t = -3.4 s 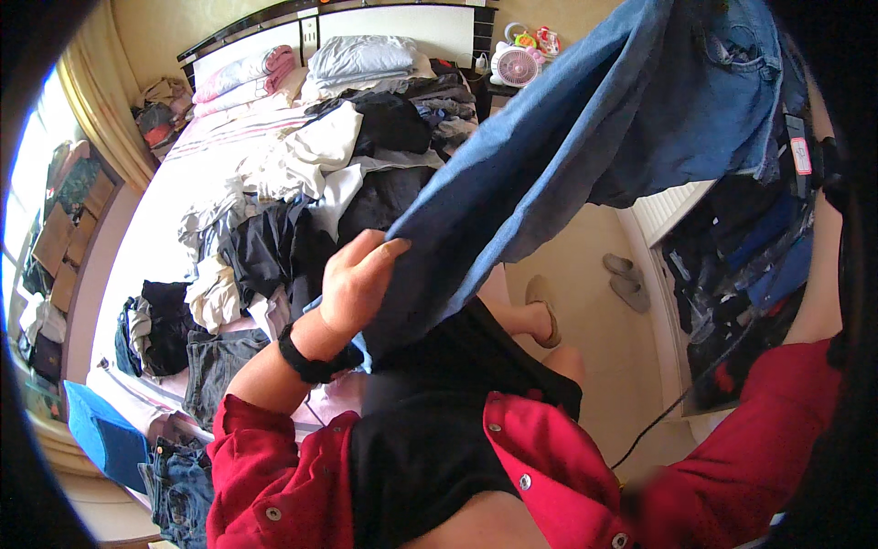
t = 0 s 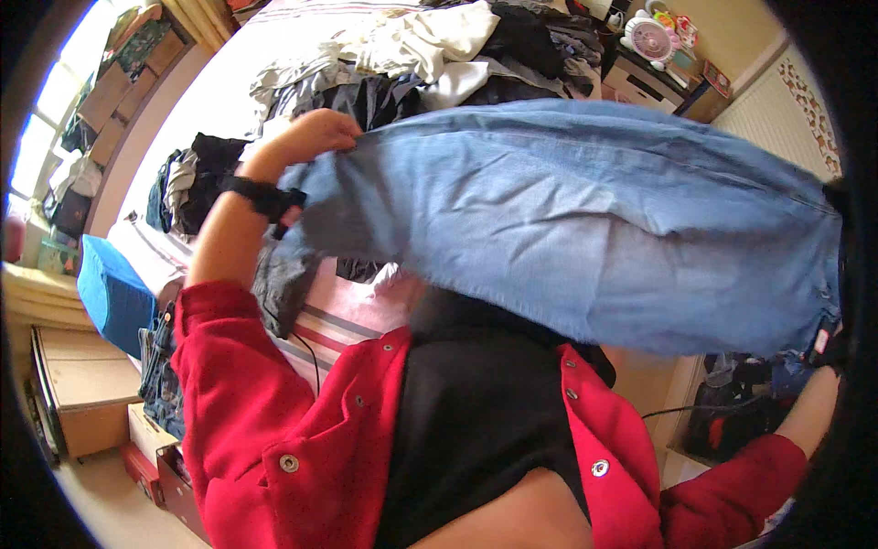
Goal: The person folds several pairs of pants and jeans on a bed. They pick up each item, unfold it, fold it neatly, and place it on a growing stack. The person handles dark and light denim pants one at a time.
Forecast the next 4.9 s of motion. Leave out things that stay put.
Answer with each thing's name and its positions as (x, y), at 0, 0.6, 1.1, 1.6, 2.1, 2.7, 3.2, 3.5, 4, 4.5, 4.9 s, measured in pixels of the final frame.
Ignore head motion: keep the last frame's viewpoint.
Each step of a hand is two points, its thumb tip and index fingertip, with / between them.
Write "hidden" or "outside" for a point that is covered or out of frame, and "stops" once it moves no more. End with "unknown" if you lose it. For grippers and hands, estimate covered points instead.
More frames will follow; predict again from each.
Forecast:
light blue jeans: (576, 226) (569, 228) (577, 231) (488, 214) (463, 247) (484, 233) (498, 170) (543, 190) (469, 226) (467, 229) (461, 225)
left hand: (344, 151)/(346, 140) (345, 232)/(356, 237) (336, 215)/(336, 218) (200, 246)/(191, 227) (205, 231)/(199, 219) (389, 200)/(383, 186) (279, 161)/(264, 138) (239, 145)/(235, 132) (370, 194)/(371, 170) (338, 229)/(331, 208) (336, 233)/(331, 211)

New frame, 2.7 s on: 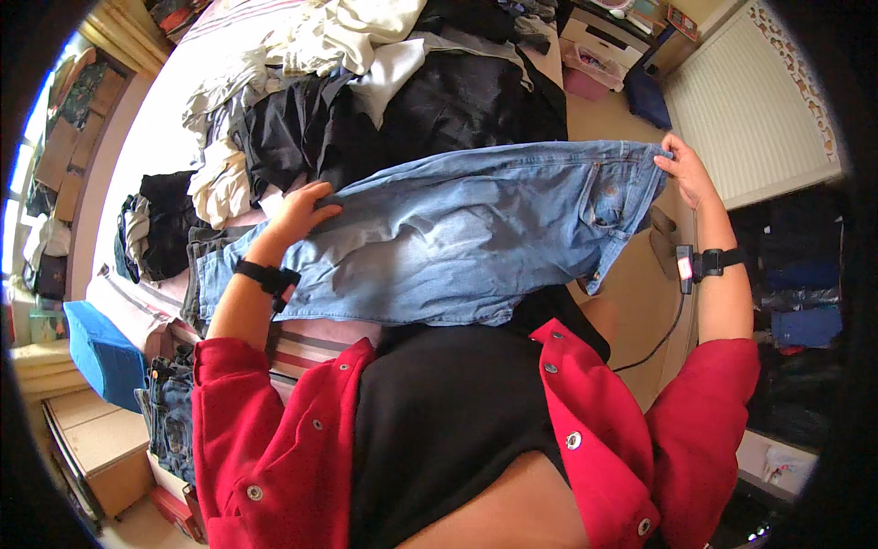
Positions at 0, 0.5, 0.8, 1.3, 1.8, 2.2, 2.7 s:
light blue jeans: (446, 233) (431, 192) (490, 216) (431, 224) stops
left hand: (339, 212)/(331, 197) (200, 220)/(182, 196) (153, 220)/(152, 200) (318, 210)/(314, 183) (295, 249)/(284, 229) (295, 255)/(285, 232) (298, 257)/(290, 232)
right hand: (654, 159)/(666, 156) (754, 150)/(762, 147) (776, 151)/(769, 126) (585, 232)/(590, 233) (575, 240)/(581, 231) (540, 221)/(541, 215) (552, 206)/(537, 207)

